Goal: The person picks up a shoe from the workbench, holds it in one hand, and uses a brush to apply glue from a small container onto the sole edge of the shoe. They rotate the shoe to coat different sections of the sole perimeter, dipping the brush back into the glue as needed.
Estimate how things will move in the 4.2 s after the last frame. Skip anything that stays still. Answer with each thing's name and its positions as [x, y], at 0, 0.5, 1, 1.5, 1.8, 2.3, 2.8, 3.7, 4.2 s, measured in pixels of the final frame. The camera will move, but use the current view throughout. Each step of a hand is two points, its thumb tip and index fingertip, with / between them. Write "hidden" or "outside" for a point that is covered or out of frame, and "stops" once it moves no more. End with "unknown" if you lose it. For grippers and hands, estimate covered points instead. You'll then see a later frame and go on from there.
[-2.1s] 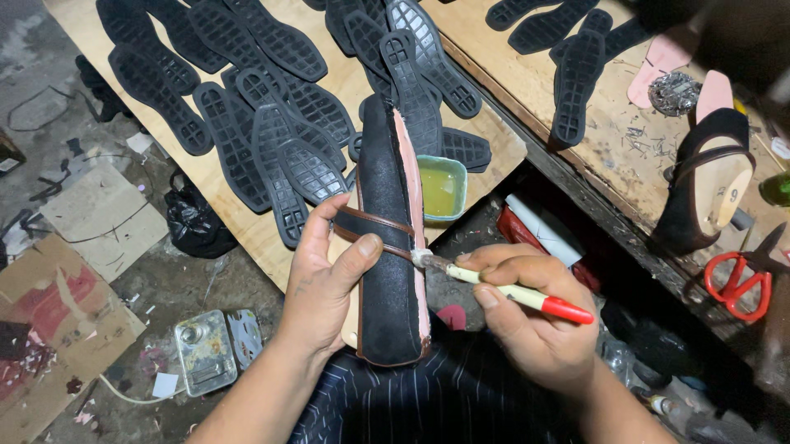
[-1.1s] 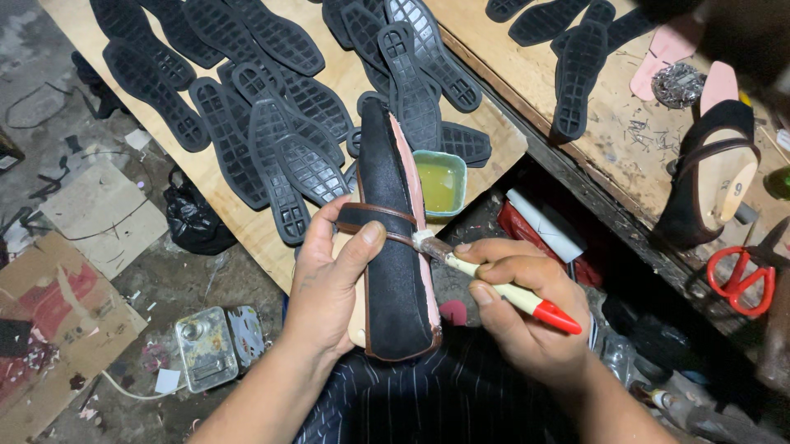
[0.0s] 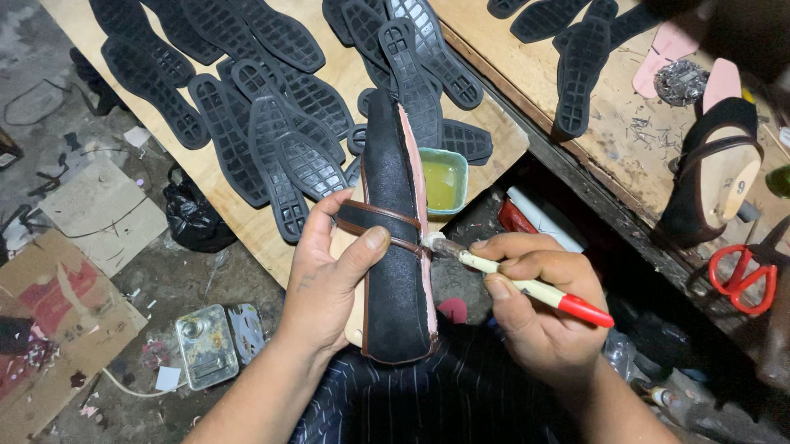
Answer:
black shoe with brown trim on a last: [395, 228] [394, 225] [388, 217] [373, 217] [357, 213] [348, 209] [357, 203] [389, 202] [392, 202]
glue brush with red-tipped cream handle: [518, 281] [502, 293] [499, 296] [531, 240] [461, 181] [480, 206] [498, 223] [509, 279] [514, 282]
left hand: [381, 235]/[365, 193] [377, 228]/[361, 194] [376, 229]/[349, 186] [353, 222]/[346, 203] [313, 226]/[358, 212] [322, 225]/[342, 199] [336, 230]/[330, 194] [379, 244]/[355, 192] [385, 246]/[358, 192]
right hand: [495, 284]/[517, 264] [480, 296]/[500, 277] [475, 302]/[493, 283] [523, 247]/[522, 233] [449, 185]/[457, 178] [477, 202]/[479, 200] [508, 222]/[496, 214] [480, 286]/[482, 268] [478, 287]/[483, 267]

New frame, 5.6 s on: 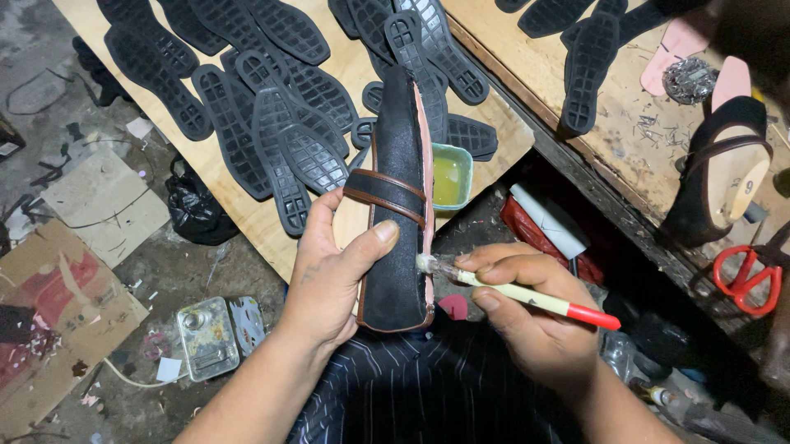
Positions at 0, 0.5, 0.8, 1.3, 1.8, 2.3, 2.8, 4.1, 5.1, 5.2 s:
black shoe with brown trim on a last: [397, 200] [392, 203] [400, 207] [396, 211] [402, 218] [401, 221] [404, 224] [394, 246] [338, 203] [343, 203]
glue brush with red-tipped cream handle: [518, 294] [525, 320] [522, 293] [520, 308] [518, 290] [522, 297] [523, 287] [628, 192] [457, 230] [469, 217]
left hand: [387, 229]/[366, 189] [379, 219]/[366, 189] [386, 220]/[374, 190] [383, 215]/[399, 202] [383, 214]/[393, 215] [379, 211]/[399, 218] [379, 211]/[408, 212] [336, 240]/[401, 206] [308, 239]/[331, 179] [299, 222]/[337, 177]
right hand: [485, 294]/[490, 278] [485, 317]/[493, 302] [485, 296]/[493, 278] [480, 308]/[491, 292] [481, 294]/[492, 276] [484, 301]/[497, 286] [485, 294]/[497, 276] [596, 187]/[606, 162] [449, 259]/[448, 210] [455, 258]/[463, 199]

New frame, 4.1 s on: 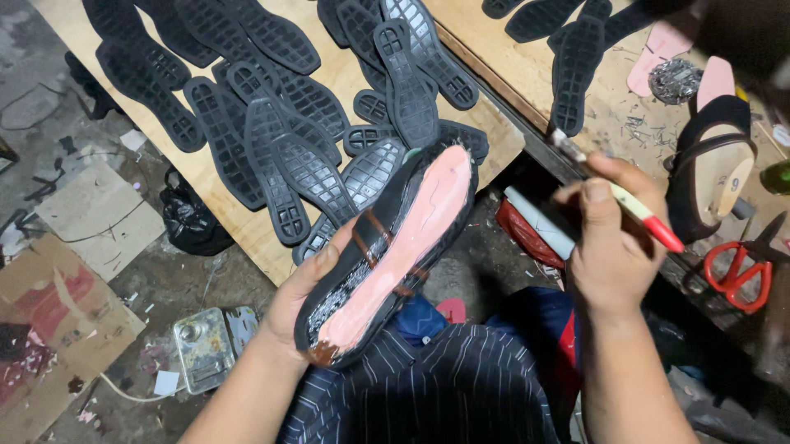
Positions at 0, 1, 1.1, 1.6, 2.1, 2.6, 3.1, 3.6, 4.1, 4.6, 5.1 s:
black shoe with brown trim on a last: [388, 253] [332, 211] [336, 211] [335, 224] [337, 242] [363, 240] [381, 245] [375, 250] [380, 250] [378, 242] [384, 241]
glue brush with red-tipped cream handle: [617, 192] [451, 235] [462, 222] [479, 177] [472, 187] [541, 204] [511, 275] [527, 279] [541, 267] [526, 278] [526, 275]
left hand: [330, 249]/[394, 213] [302, 248]/[324, 187] [293, 231]/[330, 185] [270, 214]/[332, 187] [281, 246]/[360, 214] [335, 269]/[362, 195] [381, 295]/[385, 203] [381, 306]/[382, 200] [384, 307]/[375, 200] [382, 296]/[373, 200] [384, 294]/[374, 203]
right hand: [586, 189]/[595, 164] [444, 264]/[442, 215] [449, 262]/[456, 204] [474, 185]/[474, 171] [461, 199]/[468, 185] [544, 206]/[539, 196] [498, 280]/[515, 255] [511, 284]/[529, 257] [522, 269]/[538, 245] [499, 281]/[516, 253] [499, 274]/[519, 251]

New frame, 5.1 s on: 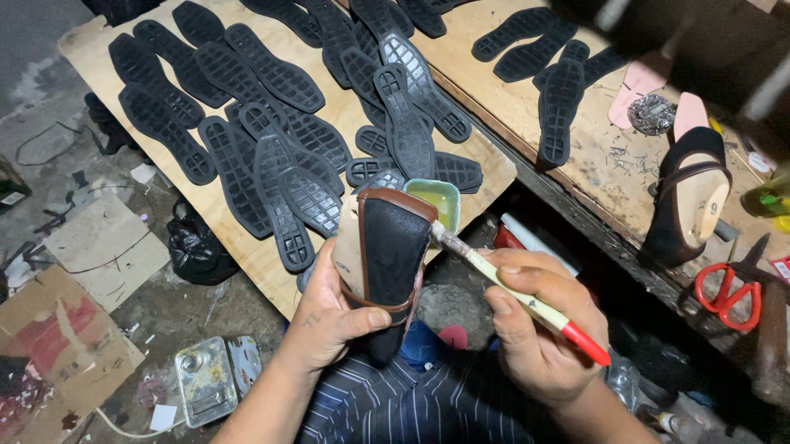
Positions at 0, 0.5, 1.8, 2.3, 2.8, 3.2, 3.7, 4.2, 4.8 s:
glue brush with red-tipped cream handle: [520, 295] [510, 294] [497, 277] [504, 270] [495, 272] [483, 280] [501, 269] [485, 279] [486, 286]
left hand: [386, 315]/[375, 230] [384, 310]/[375, 232] [369, 295]/[364, 236] [363, 285]/[364, 234] [369, 286]/[365, 235] [365, 282]/[366, 235] stops
right hand: [495, 294]/[513, 272] [483, 293]/[500, 271] [472, 277]/[489, 258] [481, 271]/[499, 252] [472, 274]/[488, 256] [459, 278]/[476, 262] [479, 270]/[494, 252] [463, 278]/[476, 261] [467, 287]/[478, 270]

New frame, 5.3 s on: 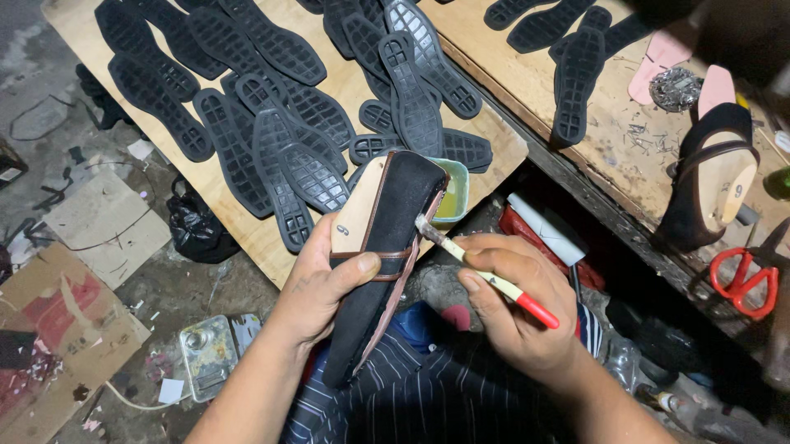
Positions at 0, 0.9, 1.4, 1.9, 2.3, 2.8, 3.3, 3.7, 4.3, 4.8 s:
glue brush with red-tipped cream handle: [486, 273] [488, 278] [497, 275] [500, 272] [503, 267] [482, 279] [482, 284] [485, 288] [500, 274] [493, 283]
left hand: [373, 258]/[372, 216] [377, 259]/[369, 215] [378, 259]/[372, 218] [384, 263]/[368, 216] [380, 257]/[374, 214] [375, 243]/[384, 212] [371, 241]/[389, 215] [375, 243]/[383, 213] [385, 254]/[362, 212] [366, 238]/[384, 207]
right hand: [464, 275]/[474, 258] [470, 290]/[474, 269] [483, 285]/[482, 264] [487, 286]/[483, 267] [485, 277]/[491, 258] [461, 286]/[469, 265] [462, 293]/[473, 273] [466, 302]/[472, 279] [482, 285]/[490, 265] [469, 289]/[485, 270]

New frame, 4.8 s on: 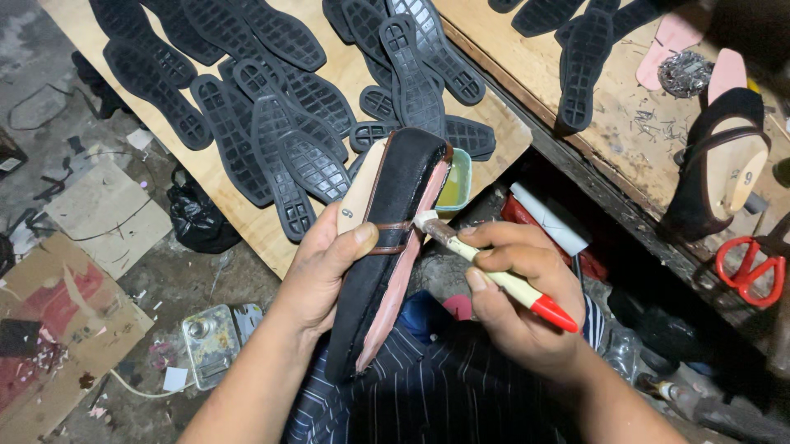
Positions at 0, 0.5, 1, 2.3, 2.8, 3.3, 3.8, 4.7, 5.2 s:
glue brush with red-tipped cream handle: [496, 271] [483, 277] [491, 268] [470, 285] [490, 267] [487, 268] [478, 274] [482, 275] [475, 290]
left hand: [367, 227]/[385, 195] [372, 222]/[390, 193] [375, 220]/[388, 195] [372, 206]/[396, 199] [378, 213]/[396, 200] [377, 213]/[392, 199] [372, 208]/[395, 199] [381, 212]/[399, 196] [375, 207]/[389, 193]
right hand: [471, 277]/[487, 258] [461, 282]/[474, 261] [470, 273]/[483, 252] [449, 288]/[461, 271] [468, 271]/[481, 250] [467, 273]/[479, 253] [459, 282]/[471, 259] [462, 279]/[474, 258] [452, 291]/[463, 275]

